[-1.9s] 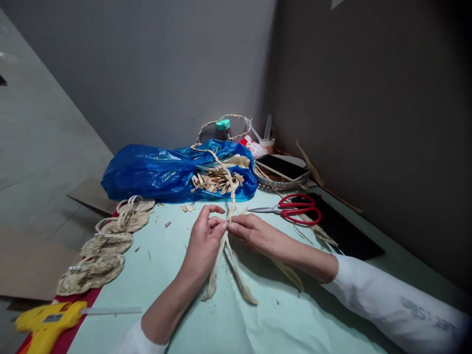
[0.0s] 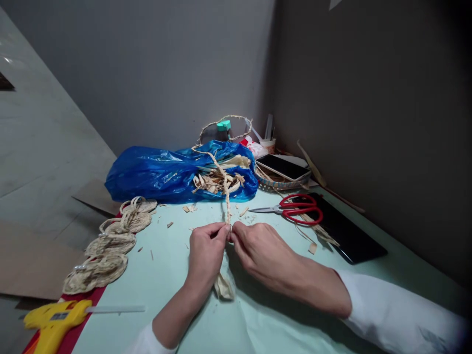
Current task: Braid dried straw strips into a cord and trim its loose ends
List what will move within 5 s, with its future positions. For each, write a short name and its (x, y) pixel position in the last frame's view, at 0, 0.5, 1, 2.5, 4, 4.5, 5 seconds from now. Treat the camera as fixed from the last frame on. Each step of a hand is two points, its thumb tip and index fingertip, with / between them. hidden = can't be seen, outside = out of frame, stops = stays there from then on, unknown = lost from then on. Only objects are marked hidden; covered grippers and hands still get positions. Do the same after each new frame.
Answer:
braided straw cord: (226, 189) (227, 186) (240, 186) (234, 182) (231, 185) stops
dried straw strip: (312, 165) (312, 165) (312, 165) (295, 150) (241, 214) (234, 228) (237, 233)
left hand: (232, 225)/(235, 237) (236, 222)/(235, 229) (244, 226)/(246, 236) (233, 219)/(234, 224) (229, 214)/(232, 214) stops
right hand: (235, 238)/(236, 244) (229, 234)/(239, 243) (235, 196)/(239, 209) (304, 164)/(295, 165) (241, 211)/(251, 232) (236, 237)/(249, 252) (227, 226)/(224, 232)

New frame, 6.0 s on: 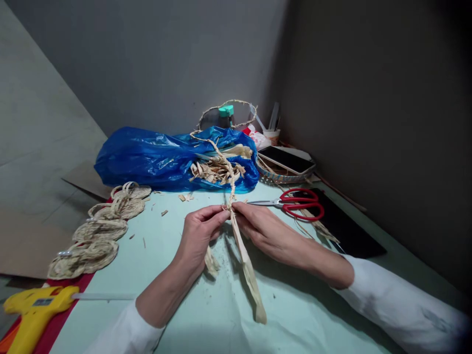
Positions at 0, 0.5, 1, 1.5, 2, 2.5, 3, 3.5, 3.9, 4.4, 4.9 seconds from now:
braided straw cord: (232, 180) (233, 181) (231, 178) (235, 175) (236, 174) (234, 177) (231, 179) (236, 179) (238, 171) stops
left hand: (234, 211)/(233, 209) (234, 217)/(233, 216) (230, 215)/(228, 217) (234, 220)/(237, 224) (235, 216)/(240, 220) (245, 215)/(241, 220) (235, 220)/(233, 225) (242, 220)/(239, 229) (240, 215)/(241, 219) (230, 212)/(230, 219) (228, 213)/(225, 209)
right hand: (238, 218)/(231, 223) (231, 215)/(236, 229) (232, 215)/(237, 228) (233, 207)/(232, 221) (234, 205)/(234, 217) (236, 215)/(230, 221) (243, 240)/(235, 236) (236, 196)/(246, 213) (232, 183)/(239, 196) (219, 208)/(224, 216) (226, 211)/(239, 223)

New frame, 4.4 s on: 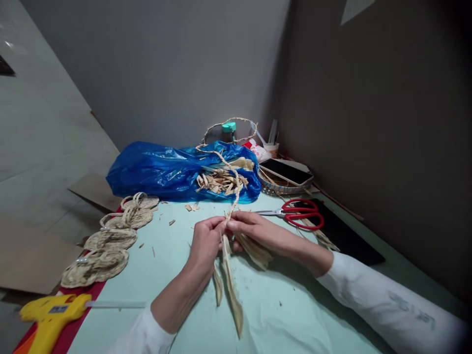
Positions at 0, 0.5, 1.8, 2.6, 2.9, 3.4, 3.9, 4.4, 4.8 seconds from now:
braided straw cord: (237, 184) (239, 184) (236, 183) (240, 190) (241, 188) (248, 187) (250, 181) (243, 182) (245, 183)
left hand: (235, 221)/(234, 228) (233, 222)/(229, 219) (239, 220)/(237, 229) (235, 228)/(238, 232) (241, 225)/(239, 232) (253, 233)/(251, 245) (247, 227)/(244, 237) (236, 221)/(232, 216) (230, 222)/(233, 229)
right hand: (225, 217)/(229, 225) (231, 220)/(243, 232) (233, 219)/(230, 218) (235, 252)/(230, 245) (240, 203)/(249, 218) (244, 195)/(252, 206) (244, 187)/(244, 196) (231, 224)/(235, 232) (239, 218)/(243, 233)

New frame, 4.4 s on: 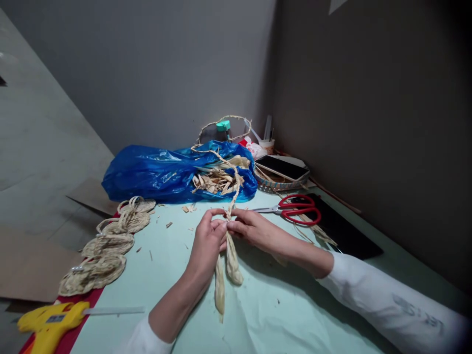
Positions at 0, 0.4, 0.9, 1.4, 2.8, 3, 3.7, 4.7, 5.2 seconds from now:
braided straw cord: (237, 181) (240, 181) (239, 180) (233, 180) (240, 190) (240, 191) (242, 186) (236, 187) (233, 185)
left hand: (232, 221)/(228, 215) (227, 222)/(230, 229) (239, 239)/(240, 234) (235, 219)/(233, 225) (237, 226)/(237, 227) (237, 225)/(237, 226) (251, 231)/(250, 229) (233, 221)/(234, 221) (228, 223)/(228, 217)
right hand: (228, 223)/(232, 232) (235, 218)/(240, 232) (230, 219)/(234, 228) (230, 221)/(230, 220) (235, 255)/(228, 250) (233, 255)/(228, 252) (242, 198)/(254, 211) (229, 229)/(232, 233) (228, 223)/(237, 237)

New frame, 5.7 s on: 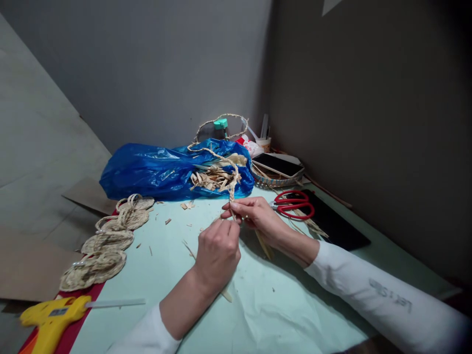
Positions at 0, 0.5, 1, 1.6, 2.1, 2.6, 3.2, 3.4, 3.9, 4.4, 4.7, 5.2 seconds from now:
braided straw cord: (235, 174) (228, 177) (234, 179) (231, 178) (239, 183) (242, 184) (236, 178) (238, 183) (240, 180) stops
left hand: (232, 228)/(237, 234) (234, 208)/(233, 215) (231, 214)/(228, 228) (228, 217)/(229, 219) (238, 218)/(236, 227) (246, 230)/(247, 239) (239, 223)/(240, 231) (237, 222)/(236, 231) (233, 218)/(225, 216) (228, 218)/(229, 226) (229, 217)/(225, 230) (228, 217)/(226, 216)
right hand: (229, 205)/(225, 211) (226, 215)/(232, 224) (238, 222)/(235, 219) (228, 241)/(224, 242) (232, 198)/(238, 213) (236, 196)/(240, 210) (237, 196)/(236, 201) (230, 216)/(233, 221) (226, 221)/(232, 227) (232, 214)/(242, 226) (229, 214)/(236, 227) (232, 212)/(241, 223)

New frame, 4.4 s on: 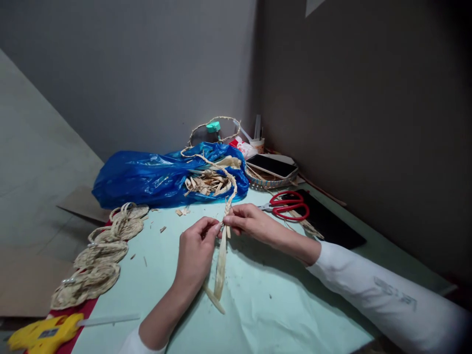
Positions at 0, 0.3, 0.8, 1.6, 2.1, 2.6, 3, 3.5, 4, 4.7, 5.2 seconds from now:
braided straw cord: (234, 183) (231, 183) (234, 184) (230, 187) (230, 185) (224, 183) (226, 183) (220, 178) (215, 176) stops
red-handled scissors: (277, 206) (277, 206) (277, 206) (277, 206) (277, 206) (277, 206) (277, 206) (270, 207) (250, 199) (238, 224) (239, 227)
left hand: (221, 224)/(223, 232) (222, 223)/(218, 237) (221, 224)/(220, 222) (221, 227)/(226, 220) (224, 228)/(230, 229) (225, 224)/(226, 224) (227, 225)/(223, 234) (217, 216)/(214, 223) (207, 213)/(207, 217) (219, 226)/(216, 223) (220, 220)/(218, 224)
right hand: (225, 220)/(236, 232) (222, 220)/(230, 233) (225, 218)/(235, 229) (223, 228)/(226, 233) (225, 228)/(225, 221) (222, 238)/(228, 232) (224, 218)/(235, 232) (283, 206)/(277, 204) (254, 209)/(244, 190) (243, 232)/(235, 220) (239, 235)/(237, 226)

